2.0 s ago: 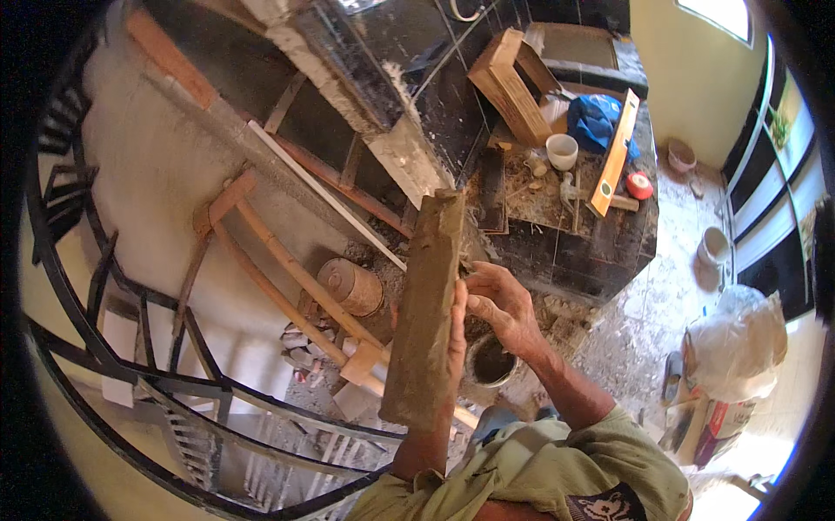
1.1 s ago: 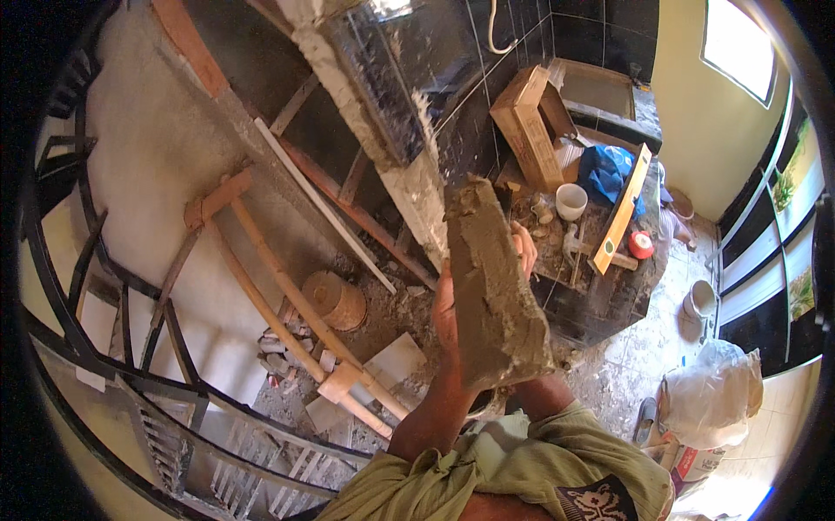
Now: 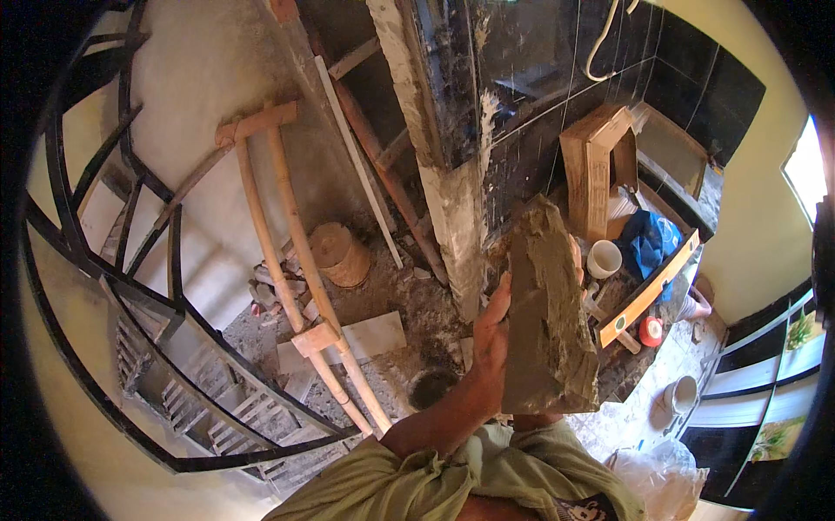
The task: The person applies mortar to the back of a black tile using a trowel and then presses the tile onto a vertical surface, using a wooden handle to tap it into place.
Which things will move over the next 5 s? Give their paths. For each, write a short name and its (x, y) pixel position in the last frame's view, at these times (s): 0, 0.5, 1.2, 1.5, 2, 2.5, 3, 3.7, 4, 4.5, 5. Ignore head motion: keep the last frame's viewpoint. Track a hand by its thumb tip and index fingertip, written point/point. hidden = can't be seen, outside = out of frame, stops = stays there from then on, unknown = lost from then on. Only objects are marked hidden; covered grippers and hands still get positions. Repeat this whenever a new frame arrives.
narrow black tile with mortar on its back: (548, 310) (532, 312) (529, 300) (539, 292) (525, 274) (483, 259) (457, 230) (456, 213) (453, 208) stops
left hand: (505, 307)/(531, 270) (497, 306)/(521, 266) (508, 279)/(523, 250) (529, 258)/(545, 232) (444, 291)/(463, 272) (427, 270)/(392, 228) (461, 249)/(410, 196) (455, 219)/(412, 179) (456, 208)/(425, 177) (451, 208)/(415, 177) (451, 215)/(416, 175)
right hand: (530, 248)/(564, 227) (524, 241)/(560, 221) (511, 236)/(549, 216) (503, 232)/(542, 212) (485, 263)/(513, 242) (470, 273)/(503, 242) (459, 260)/(492, 231) (452, 253)/(482, 225) stops

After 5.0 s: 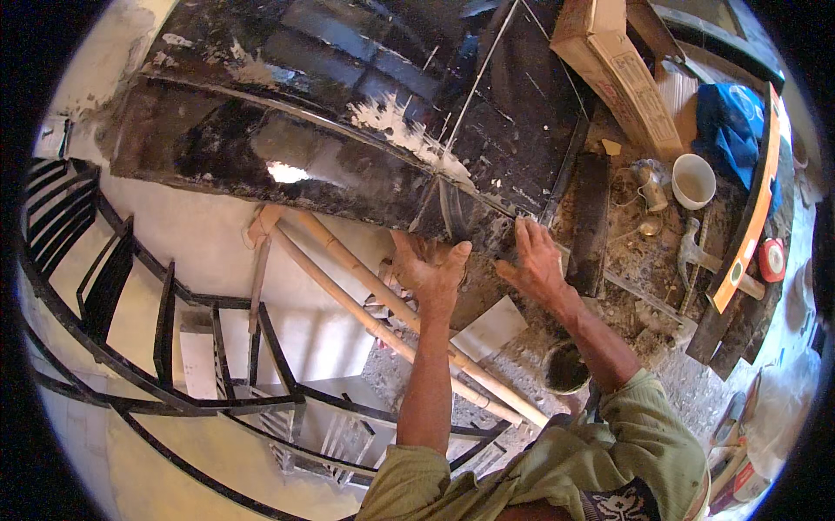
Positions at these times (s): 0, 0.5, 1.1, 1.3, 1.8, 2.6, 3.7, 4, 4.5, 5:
narrow black tile with mortar on its back: (470, 221) (466, 226) (461, 231) (461, 230) (453, 237) (466, 230) (467, 233) (456, 233) (481, 241) (489, 216)
left hand: (468, 244)/(407, 217) (479, 231)/(413, 213) (460, 228)/(423, 222) (460, 227)/(416, 217) (455, 233)/(412, 225) (466, 223)/(420, 222) (454, 216)/(414, 221) (457, 213)/(414, 212) (468, 220)/(417, 237) (496, 205)/(414, 215)
right hand: (501, 266)/(518, 216) (498, 269)/(519, 220) (491, 270)/(518, 223) (491, 268)/(522, 221) (493, 268)/(516, 225) (496, 266)/(514, 224) (518, 275)/(534, 256) (522, 253)/(528, 246) (537, 249)/(543, 241) (532, 228)/(547, 207)

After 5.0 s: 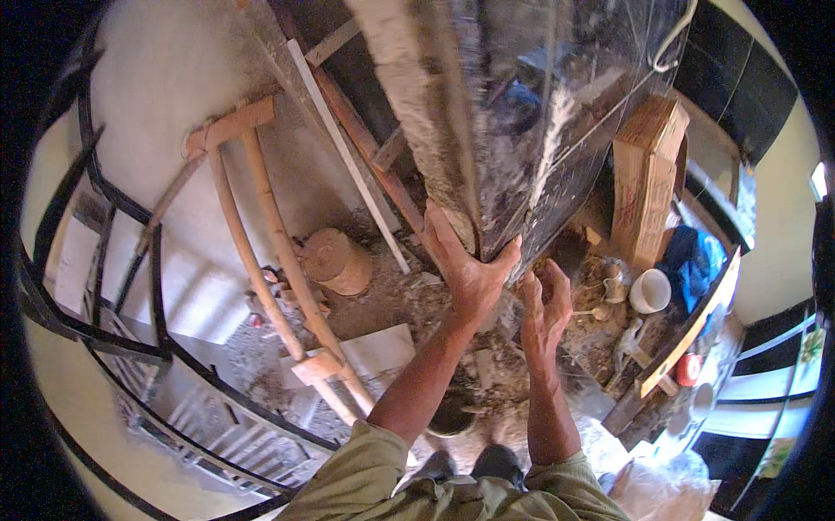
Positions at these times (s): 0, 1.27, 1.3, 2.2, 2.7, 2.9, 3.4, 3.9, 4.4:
narrow black tile with mortar on its back: (504, 247) (515, 232) (512, 232) (463, 243) (449, 242) (451, 243) (450, 234) (467, 244) (487, 244)
left hand: (509, 239)/(428, 208) (522, 242)/(442, 203) (521, 241)/(441, 202) (478, 231)/(415, 212) (461, 226)/(417, 215) (463, 225)/(417, 211) (455, 233)/(405, 225) (474, 234)/(422, 230) (498, 239)/(414, 209)
right hand: (530, 275)/(547, 262) (535, 223)/(573, 206) (532, 223)/(571, 205) (553, 399)/(567, 385) (555, 388)/(572, 374) (581, 407)/(598, 393) (611, 342)/(627, 327) (616, 341)/(632, 324) (619, 336)/(645, 315)

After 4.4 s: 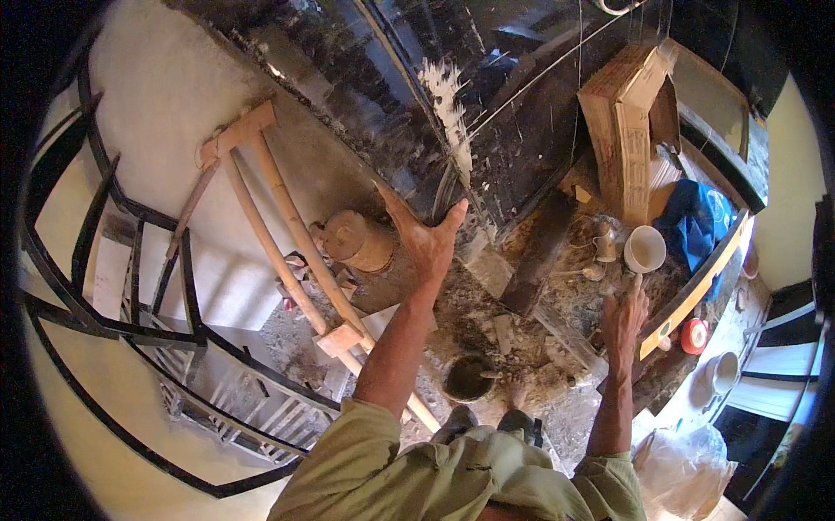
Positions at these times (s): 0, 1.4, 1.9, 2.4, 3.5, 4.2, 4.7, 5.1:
narrow black tile with mortar on its back: (454, 208) (434, 211) (419, 207) (414, 211) (450, 202) (438, 203) (445, 202) (446, 203)
claw hammer with wooden handle: (648, 326) (614, 296) (624, 243) (611, 241) (566, 289) (529, 301) (529, 301) (538, 309)
left hand: (461, 203)/(387, 185) (445, 200)/(396, 181) (445, 205)/(398, 184) (435, 202)/(387, 187) (460, 198)/(385, 179) (448, 193)/(377, 171) (459, 196)/(386, 167) (464, 197)/(378, 172)
right hand: (613, 296)/(640, 273) (678, 305)/(666, 266) (653, 271)/(643, 220) (644, 268)/(631, 220) (627, 327)/(646, 285) (561, 317)/(578, 299) (562, 320)/(577, 302) (579, 335)/(593, 319)

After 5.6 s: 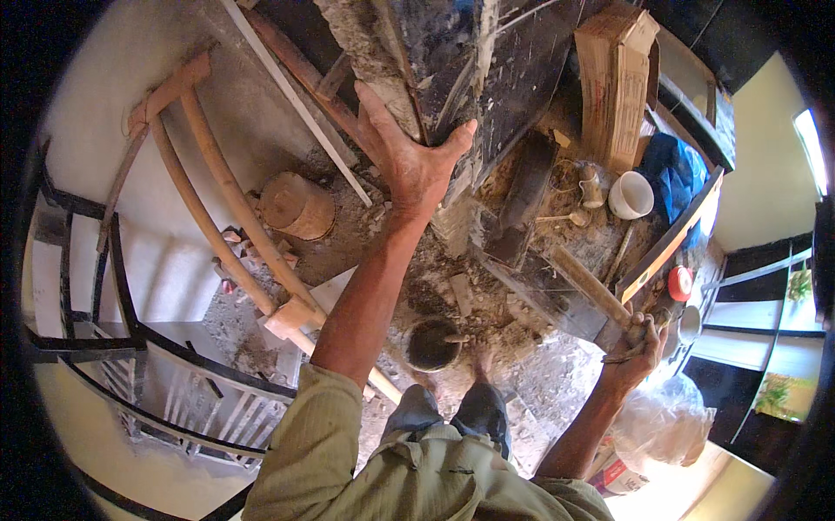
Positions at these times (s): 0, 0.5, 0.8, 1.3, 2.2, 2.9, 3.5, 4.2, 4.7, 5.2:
narrow black tile with mortar on its back: (454, 117) (450, 136) (448, 135) (435, 133) (461, 142) (446, 148) (453, 140) stops
claw hammer with wooden handle: (605, 302) (607, 284) (612, 283) (617, 260) (605, 265) stops
left hand: (472, 129)/(360, 86) (464, 142)/(360, 103) (459, 136)/(351, 106) (445, 129)/(341, 114) (477, 147)/(375, 105) (456, 132)/(350, 75) (315, 3)/(264, 15) (305, 243)/(278, 224) (336, 301)/(310, 275) (350, 306)/(326, 280)
right hand: (651, 325)/(659, 312) (658, 300)/(668, 284) (645, 291)/(669, 277) (591, 286)/(617, 251) (565, 300)/(557, 273) (564, 293)/(554, 267) (558, 293)/(552, 268) (561, 288)/(566, 268) (558, 305)/(570, 279) (554, 285)/(572, 265)

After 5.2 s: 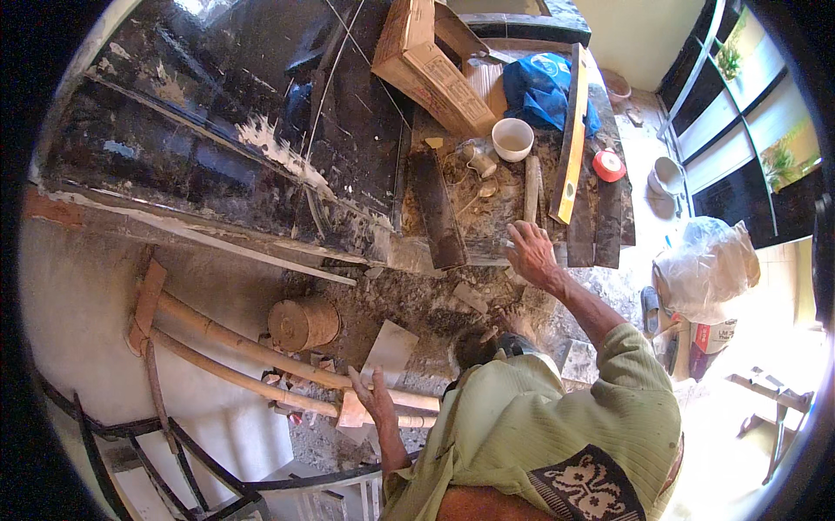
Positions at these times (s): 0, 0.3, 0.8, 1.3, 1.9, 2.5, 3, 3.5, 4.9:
narrow black tile with mortar on its back: (339, 229) (339, 229) (339, 229) (339, 229) (339, 229) (339, 229) (339, 229) (339, 229) (363, 233)
left hand: (377, 369)/(352, 363) (391, 358)/(375, 352) (401, 372)/(389, 367) (387, 348)/(378, 346) (413, 362)/(392, 364) (324, 267)/(273, 274) (325, 272)/(303, 271) (396, 264)/(409, 254) (418, 246)/(416, 234)
right hand: (508, 251)/(509, 227) (483, 213)/(480, 200) (492, 248)/(492, 231) (576, 261)/(578, 245) (516, 287)/(515, 268) (456, 286)/(452, 267) (399, 243)/(397, 220) (368, 221)/(368, 182) (384, 208)/(379, 185)

